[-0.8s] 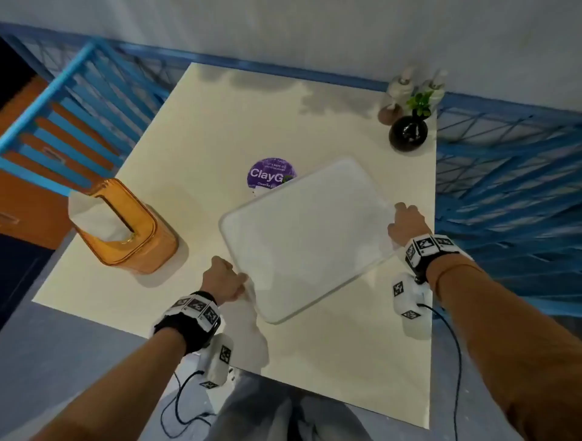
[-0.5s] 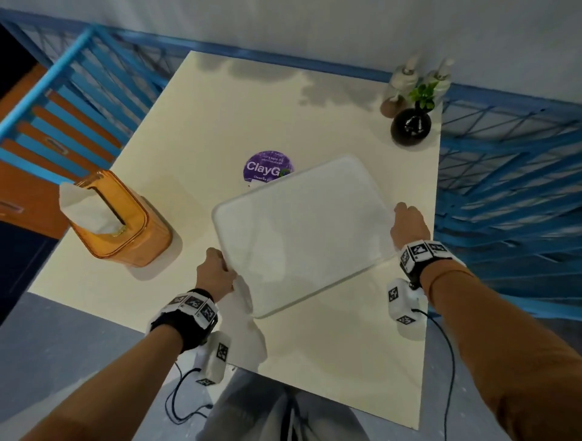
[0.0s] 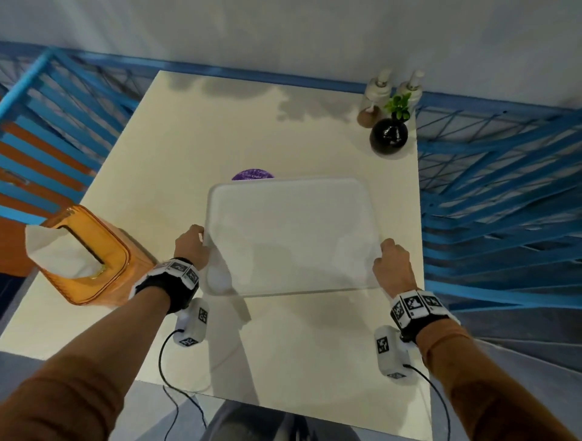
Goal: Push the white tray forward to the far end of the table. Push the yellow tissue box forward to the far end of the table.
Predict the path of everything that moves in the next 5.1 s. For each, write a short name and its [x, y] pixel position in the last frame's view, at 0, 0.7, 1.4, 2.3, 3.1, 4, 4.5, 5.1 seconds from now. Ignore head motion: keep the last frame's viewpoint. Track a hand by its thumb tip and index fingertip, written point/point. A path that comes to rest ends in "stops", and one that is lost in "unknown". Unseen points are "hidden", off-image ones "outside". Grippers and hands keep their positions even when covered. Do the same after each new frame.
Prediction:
white tray: [292, 236] [287, 217] [280, 147] [285, 118] stops
yellow tissue box: [89, 257] [89, 257] [89, 257] [89, 257] [89, 257] [107, 250] [111, 238] [150, 148]
left hand: [205, 242]/[203, 235] [195, 251]/[198, 239] [201, 171]/[202, 165] [212, 134]/[211, 132] [172, 115]/[180, 97] [19, 239]/[37, 237] [42, 239]/[50, 232] [99, 139]/[101, 142]
right hand: [385, 259]/[383, 253] [368, 267]/[370, 253] [351, 186]/[352, 179] [348, 155]/[350, 150] [257, 140]/[248, 135] [96, 282]/[129, 278] [111, 265]/[114, 257] [165, 149]/[168, 145]

